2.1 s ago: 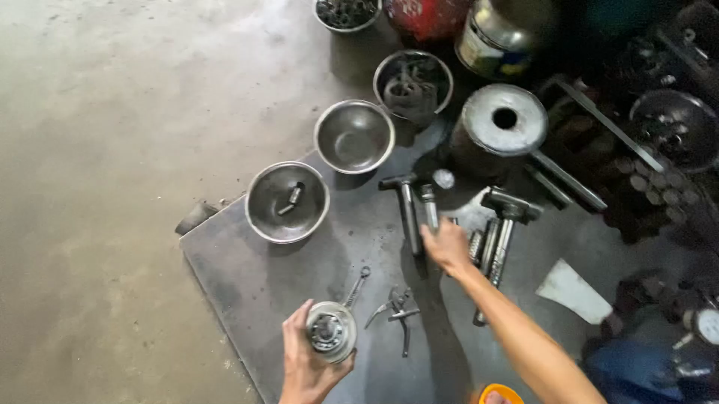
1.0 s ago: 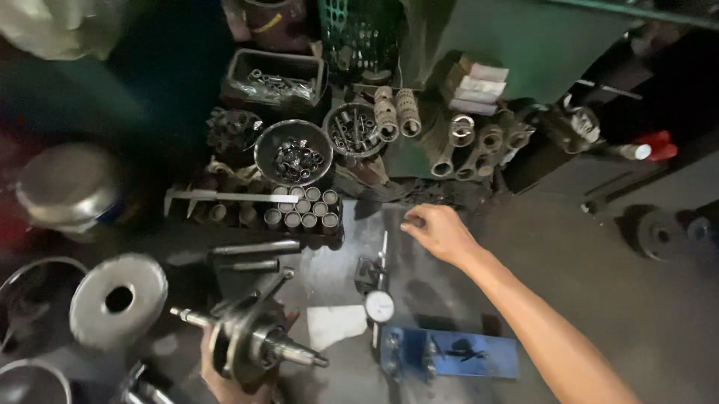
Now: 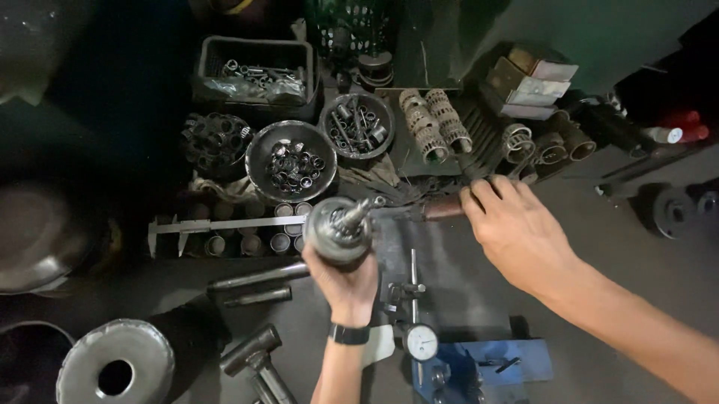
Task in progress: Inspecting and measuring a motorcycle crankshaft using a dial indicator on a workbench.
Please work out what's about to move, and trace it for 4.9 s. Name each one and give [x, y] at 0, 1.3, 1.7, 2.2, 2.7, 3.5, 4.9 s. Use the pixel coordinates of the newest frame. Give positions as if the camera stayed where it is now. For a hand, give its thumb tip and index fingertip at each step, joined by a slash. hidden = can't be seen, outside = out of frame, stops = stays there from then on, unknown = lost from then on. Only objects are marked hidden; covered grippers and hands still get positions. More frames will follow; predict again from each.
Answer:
steel crankshaft with connecting rod: [339, 230] [373, 220] [356, 235] [360, 214] [380, 208] [334, 235] [189, 392]
brown-handled hand tool: [440, 208] [435, 206] [445, 221] [435, 201] [424, 203] [429, 219] hidden
left hand: [311, 238]/[320, 215] [344, 220]/[363, 203] [327, 239]/[342, 219] [380, 232]/[339, 191] [397, 231]/[360, 190] [361, 253]/[306, 209] outside/[173, 347]
right hand: [486, 228]/[467, 192] [482, 227]/[466, 202] [469, 240]/[467, 210] [490, 221]/[469, 187] [467, 217]/[455, 196] [441, 241]/[446, 211] outside/[179, 355]

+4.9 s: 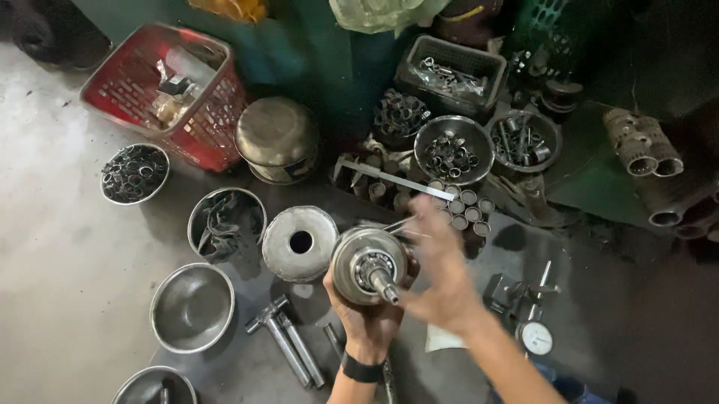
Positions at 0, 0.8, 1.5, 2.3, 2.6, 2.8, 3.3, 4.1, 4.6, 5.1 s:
steel crankshaft with connecting rod: [370, 267] [384, 273] [387, 293] [464, 290] [467, 294] [489, 289] [502, 328] outside outside outside
blue truing stand with rollers: [550, 391] [550, 391] [550, 391] [550, 391] [550, 391] [550, 391] [550, 391] [559, 383] [565, 380] [549, 374]
left hand: [328, 262]/[366, 235] [345, 269]/[390, 245] [350, 289]/[390, 268] [417, 290]/[404, 256] [448, 309]/[421, 255] [428, 280]/[418, 254] [466, 283]/[508, 282] outside/[465, 389] outside/[477, 390] outside/[488, 387]
right hand: [385, 282]/[421, 219] [464, 248]/[543, 185] [515, 234]/[533, 213] [547, 259]/[501, 266] [554, 272]/[519, 272] [586, 273]/[540, 273] [577, 247]/[561, 264] [534, 373]/[542, 357] [586, 373]/[588, 365] [574, 385]/[585, 368]

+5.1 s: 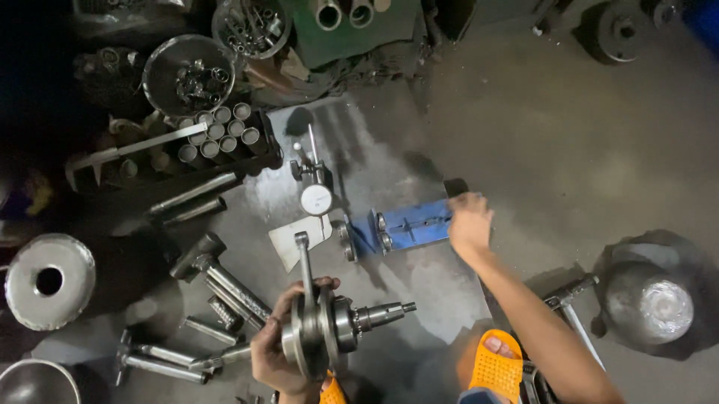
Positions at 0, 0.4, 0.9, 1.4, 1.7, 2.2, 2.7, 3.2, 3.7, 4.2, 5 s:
steel crankshaft with connecting rod: [317, 332] [292, 341] [284, 348] [298, 344] [336, 340] [387, 277] [385, 249] [377, 249] [378, 244] [379, 244] [384, 247]
left hand: [267, 321]/[307, 283] [241, 335]/[286, 292] [229, 343]/[279, 298] [245, 335]/[288, 291] [286, 334]/[326, 294] [337, 262]/[367, 227] [342, 264]/[348, 262] [340, 262]/[349, 265] [346, 265]/[340, 253] [362, 268]/[348, 250] [365, 269]/[353, 251]
right hand: [448, 221]/[449, 203] [385, 258]/[388, 215] [383, 259]/[378, 220] [383, 259]/[380, 214] [412, 211]/[403, 208] [411, 217]/[389, 229] [395, 220]/[385, 226] [385, 226]/[375, 230] [445, 209]/[440, 212] [427, 233]/[427, 239] [433, 244]/[431, 238]

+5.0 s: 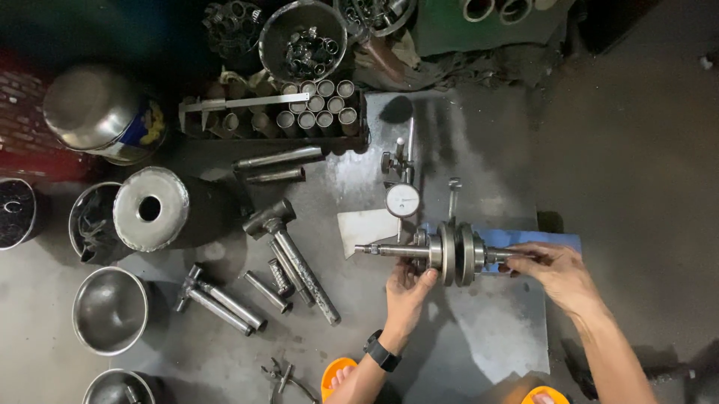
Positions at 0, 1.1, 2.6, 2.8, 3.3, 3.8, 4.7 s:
steel crankshaft with connecting rod: [455, 254] [453, 251] [448, 248] stops
left hand: [432, 273]/[420, 250] [430, 271]/[420, 247] [415, 266]/[412, 247] [412, 267]/[411, 246] [405, 259]/[413, 250] [407, 254]/[414, 242] [414, 259]/[408, 240]
right hand: [510, 264]/[508, 256] [517, 248]/[508, 258] [511, 263]/[508, 239] [514, 245]/[505, 252] [514, 243]/[507, 255] [509, 248]/[500, 253] [505, 252]/[499, 248]

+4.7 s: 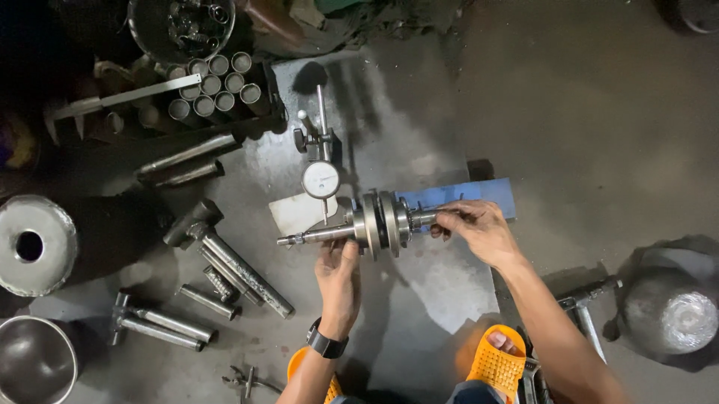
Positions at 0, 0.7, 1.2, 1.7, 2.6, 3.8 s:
steel crankshaft with connecting rod: [380, 223] [378, 225] [377, 227] [373, 223] [371, 222] [417, 231]
dial indicator on magnetic base: [320, 164] [320, 164] [320, 164] [320, 164] [320, 164] [344, 164]
left hand: [350, 243]/[344, 224] [360, 248]/[343, 226] [359, 247]/[344, 224] [357, 249]/[343, 226] [352, 248]/[340, 225] [338, 174]/[313, 123]
right hand: [440, 220]/[435, 217] [439, 227]/[433, 209] [435, 229]/[433, 211] [434, 233]/[434, 219] [446, 214]/[455, 218] [489, 204]/[479, 209]

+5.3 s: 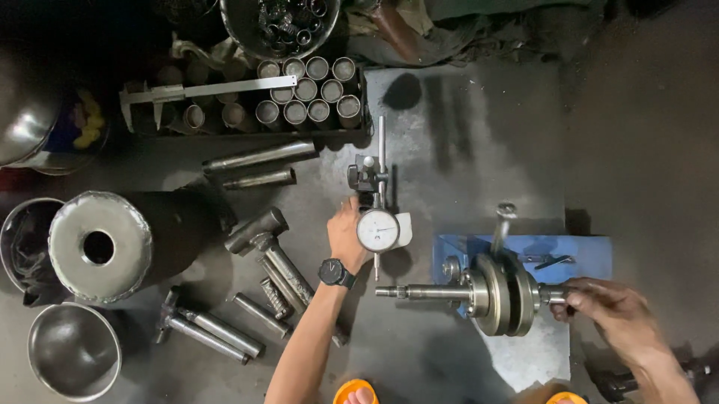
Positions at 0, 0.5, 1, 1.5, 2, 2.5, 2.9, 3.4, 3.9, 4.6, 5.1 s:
steel crankshaft with connecting rod: [502, 293] [499, 294] [501, 294] [500, 292] [498, 293] [510, 293] [487, 277] stops
dial indicator on magnetic base: [375, 211] [372, 210] [375, 210] [376, 208] [373, 208] [381, 207] [352, 192] [64, 311] outside [130, 358] [340, 201]
left hand: [372, 216]/[360, 202] [352, 199]/[358, 203] [383, 186]/[388, 197] [381, 188]/[389, 194] [346, 198]/[368, 199] [376, 195]/[352, 173] [365, 153]/[363, 149] [149, 212]/[194, 211] [62, 313]/[84, 331] [182, 257]/[213, 264] [329, 137]/[340, 135]
right hand: [572, 299]/[564, 295] [583, 283]/[558, 270] [577, 279]/[554, 272] [564, 287]/[561, 300] [566, 296]/[558, 288] [606, 282]/[584, 273] [699, 299]/[650, 296] [466, 326]/[454, 268] [187, 381]/[136, 252] [395, 161]/[389, 168] [658, 266]/[655, 250]

